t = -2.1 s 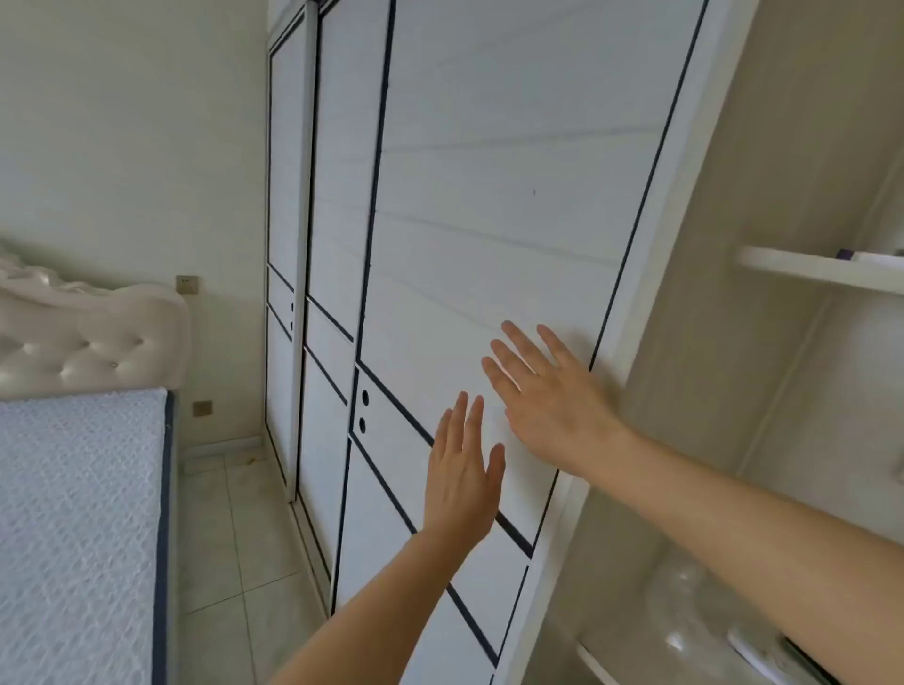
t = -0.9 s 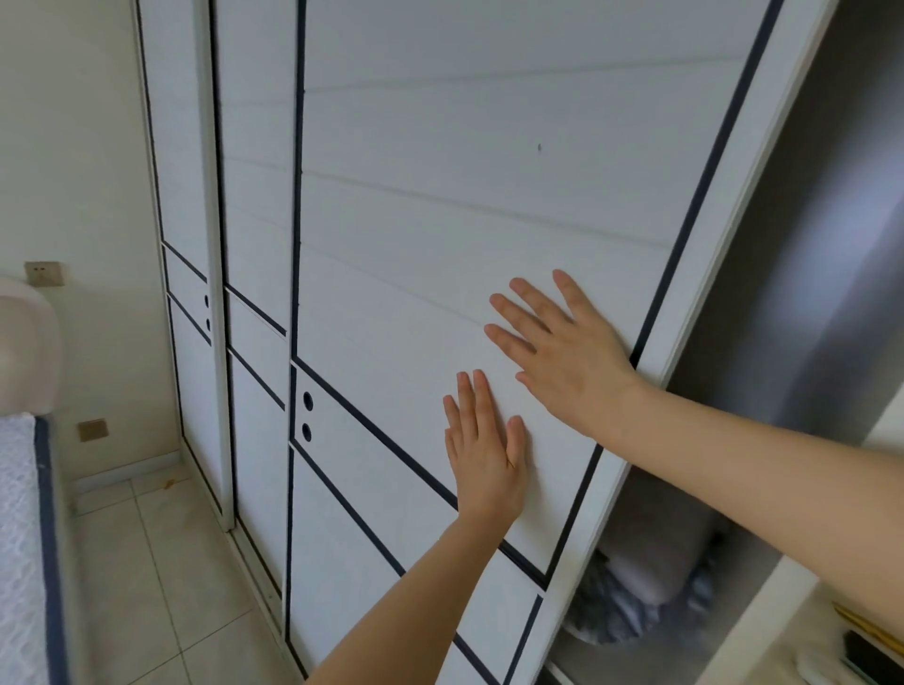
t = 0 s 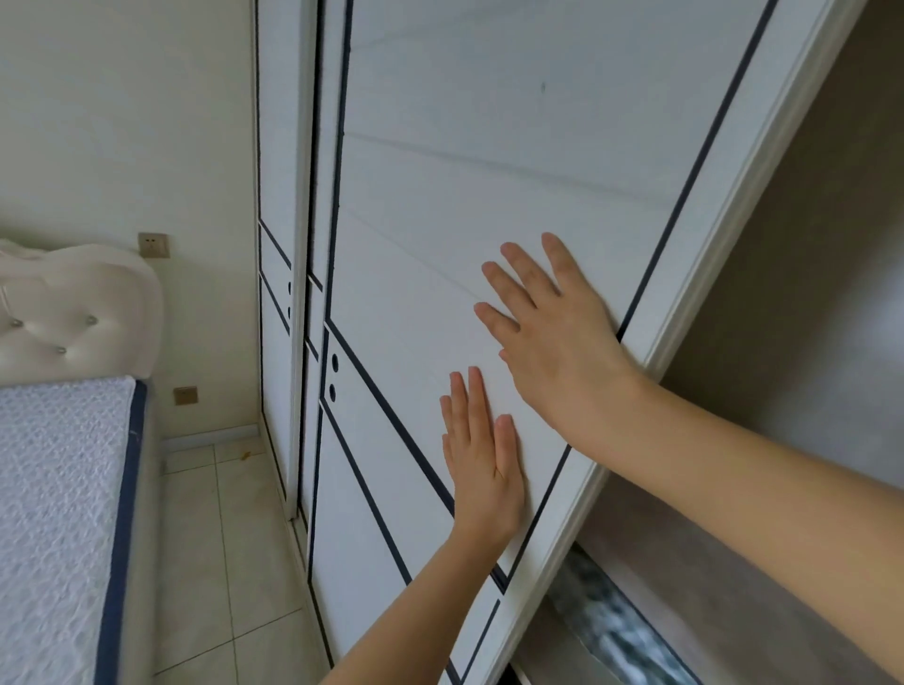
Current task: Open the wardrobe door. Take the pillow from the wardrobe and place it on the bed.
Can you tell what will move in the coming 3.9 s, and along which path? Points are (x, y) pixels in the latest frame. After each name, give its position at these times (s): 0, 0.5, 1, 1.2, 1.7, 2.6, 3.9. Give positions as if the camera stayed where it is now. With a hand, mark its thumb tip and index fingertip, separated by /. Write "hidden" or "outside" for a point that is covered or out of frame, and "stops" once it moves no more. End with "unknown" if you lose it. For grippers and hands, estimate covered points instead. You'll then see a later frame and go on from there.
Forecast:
white sliding wardrobe door with black trim: (466, 254) (405, 228) (367, 212) (361, 212) (371, 247) stops
gray pillow with blue quilted panel: (720, 593) (720, 593) (720, 593) (720, 593) (720, 593) (720, 593) (662, 514)
left hand: (500, 415)/(471, 372) (427, 348)/(410, 317) (392, 313)/(381, 285) (384, 303)/(374, 279) (378, 302)/(373, 280) (544, 467)/(557, 453) (621, 515)/(569, 459)
right hand: (493, 349)/(466, 286) (419, 305)/(400, 253) (384, 274)/(370, 233) (377, 268)/(365, 229) (354, 249)/(356, 215) (657, 472)/(655, 457) (745, 465)/(796, 487)

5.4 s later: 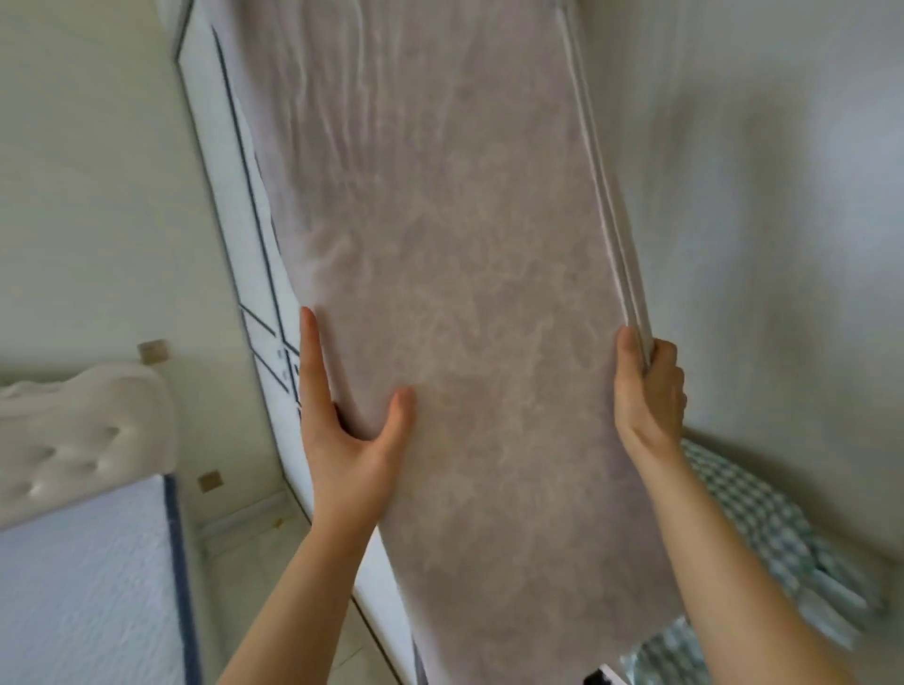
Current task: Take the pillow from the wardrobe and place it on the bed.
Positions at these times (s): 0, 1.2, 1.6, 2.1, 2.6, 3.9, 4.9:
gray pillow with blue quilted panel: (480, 325) (210, 471) (192, 509) (135, 559) (146, 515) (111, 468) (134, 510)
left hand: (405, 385)/(308, 311) (96, 471)/(94, 489) (125, 488)/(131, 471) (152, 478)/(160, 461) (146, 467)/(157, 451) (106, 457)/(102, 456) (115, 494)/(67, 517)
right hand: (635, 330)/(647, 348) (284, 440)/(308, 448) (244, 464)/(257, 450) (199, 452)/(172, 433) (192, 444)/(182, 441) (136, 436)/(134, 439) (132, 485)/(146, 490)

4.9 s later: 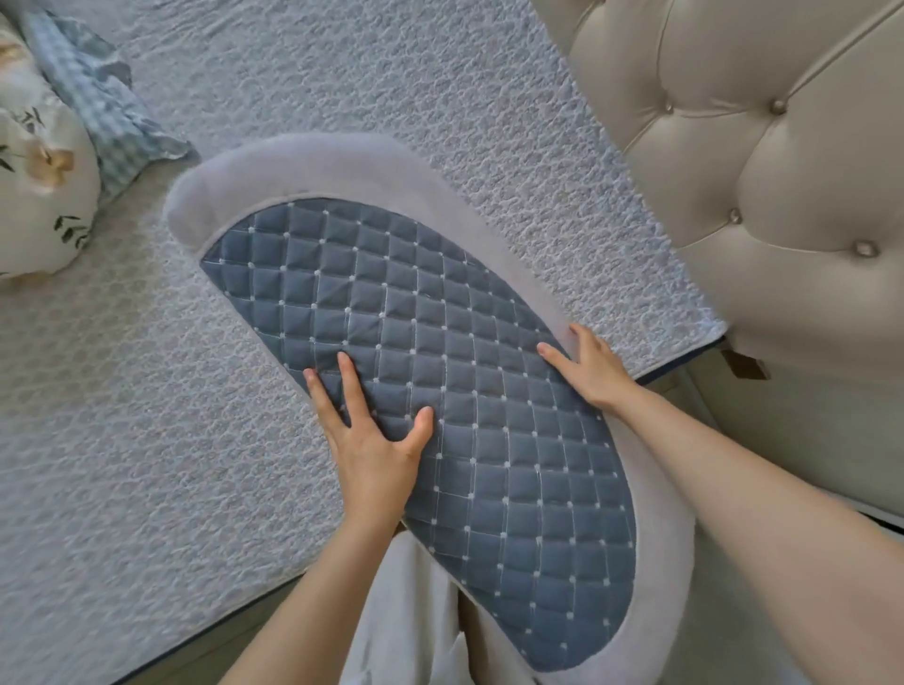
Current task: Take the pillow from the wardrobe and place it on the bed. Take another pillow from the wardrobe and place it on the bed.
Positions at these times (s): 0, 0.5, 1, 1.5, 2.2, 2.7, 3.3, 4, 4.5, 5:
gray pillow with blue quilted panel: (452, 403) (452, 360) (476, 158) (485, 154) (495, 123) (497, 134) (497, 134) hidden hidden hidden
left hand: (431, 405)/(343, 351) (437, 350)/(332, 286) (472, 260)/(434, 225) (484, 262)/(424, 251) (515, 298)/(468, 250) (438, 337)/(447, 310) (297, 639)/(278, 627) outside outside outside
right hand: (539, 343)/(572, 327) (556, 290)/(594, 290) (583, 229)/(608, 181) (617, 257)/(624, 305) (609, 252)/(616, 282) (541, 272)/(547, 262) (311, 508)/(304, 469) outside outside outside

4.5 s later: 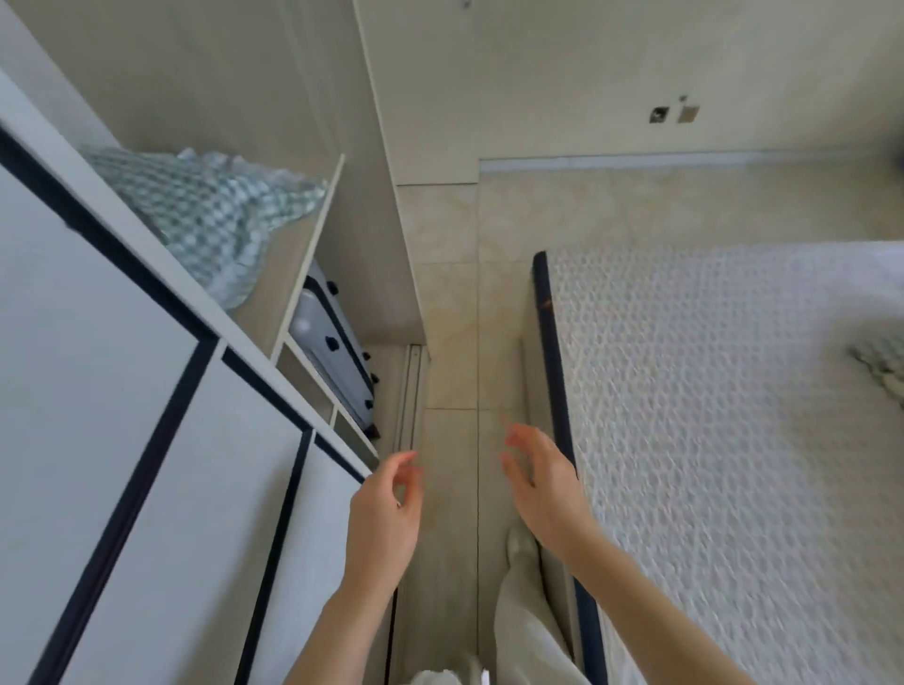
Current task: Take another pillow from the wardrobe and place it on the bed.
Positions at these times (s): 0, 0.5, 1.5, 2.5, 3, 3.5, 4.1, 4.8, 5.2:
floral pillow with green gingham ruffle: (198, 212) (198, 212) (198, 212) (97, 147) outside outside (205, 49) (258, 32) (323, 33)
left hand: (416, 474)/(419, 454) (384, 334)/(374, 316) (229, 272)/(185, 248) (149, 281)/(129, 260) (43, 109)/(30, 114) (75, 114)/(15, 97) (203, 147)/(149, 137) (343, 103)/(316, 163) (462, 61)/(455, 111)
right hand: (505, 452)/(503, 427) (447, 271)/(438, 250) (227, 215)/(180, 187) (211, 240)/(141, 202) (125, 97)/(72, 67) (113, 83)/(36, 69) (142, 69)/(81, 19) outside outside

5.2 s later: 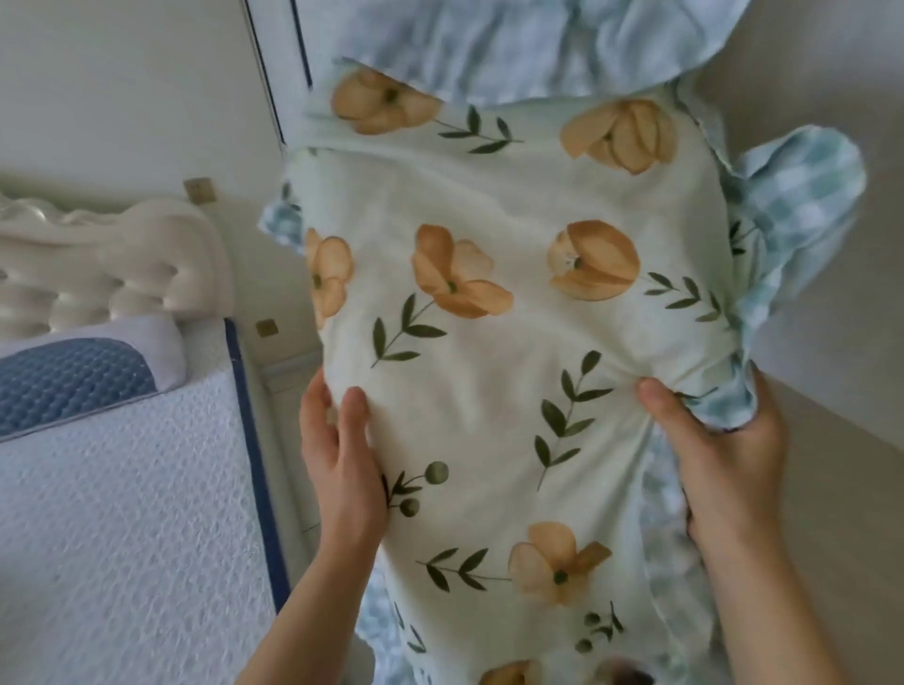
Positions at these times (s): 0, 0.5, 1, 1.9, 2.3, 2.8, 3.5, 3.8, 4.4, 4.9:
floral pillow with green gingham ruffle: (516, 353) (233, 358) (129, 379) (144, 274) (107, 280) (70, 272) (34, 280) (66, 307) (41, 303) (31, 308)
left hand: (348, 391)/(339, 367) (108, 416)/(102, 415) (48, 388)/(25, 405) (143, 280)/(114, 267) (143, 286)/(131, 271) (112, 283)/(103, 272) (41, 286)/(28, 276) (74, 344)/(34, 370) (41, 345)/(19, 369) (69, 332)/(57, 370)
right hand: (645, 384)/(687, 342) (338, 342)/(368, 287) (219, 342)/(240, 306) (189, 239)/(180, 218) (171, 281)/(136, 252) (144, 282)/(114, 260) (89, 285)/(84, 279) (105, 303)/(114, 300) (81, 297)/(85, 292) (82, 305)/(85, 300)

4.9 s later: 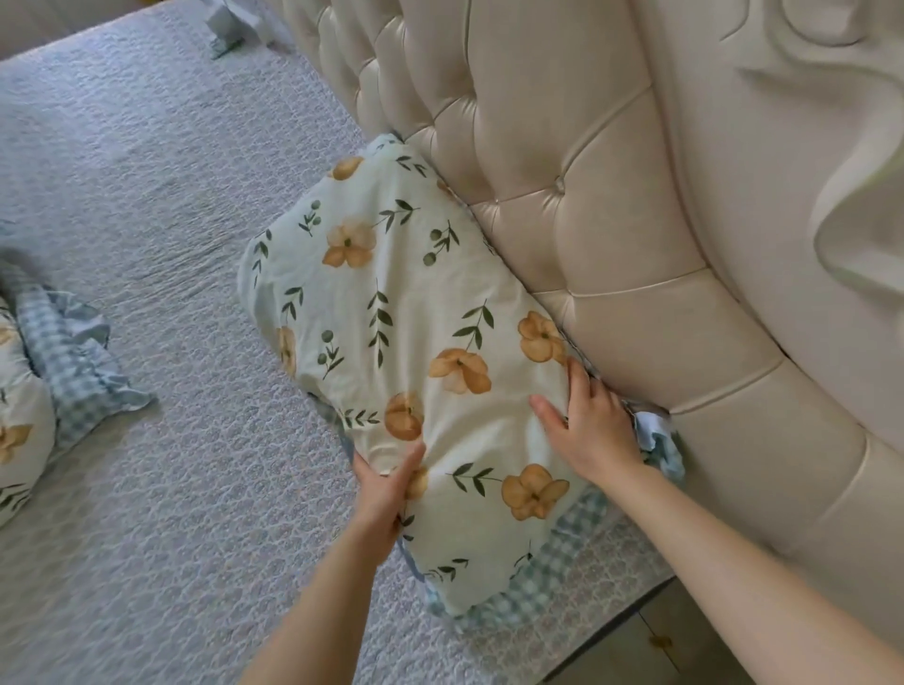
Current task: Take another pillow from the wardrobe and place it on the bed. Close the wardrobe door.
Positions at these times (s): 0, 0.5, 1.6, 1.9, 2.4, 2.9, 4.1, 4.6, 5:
floral pillow with green gingham ruffle: (431, 374) (427, 389) outside outside hidden hidden hidden hidden hidden
left hand: (431, 443)/(372, 432) (444, 490)/(381, 470) outside unknown
right hand: (536, 397)/(577, 358) (550, 409)/(583, 381) outside unknown

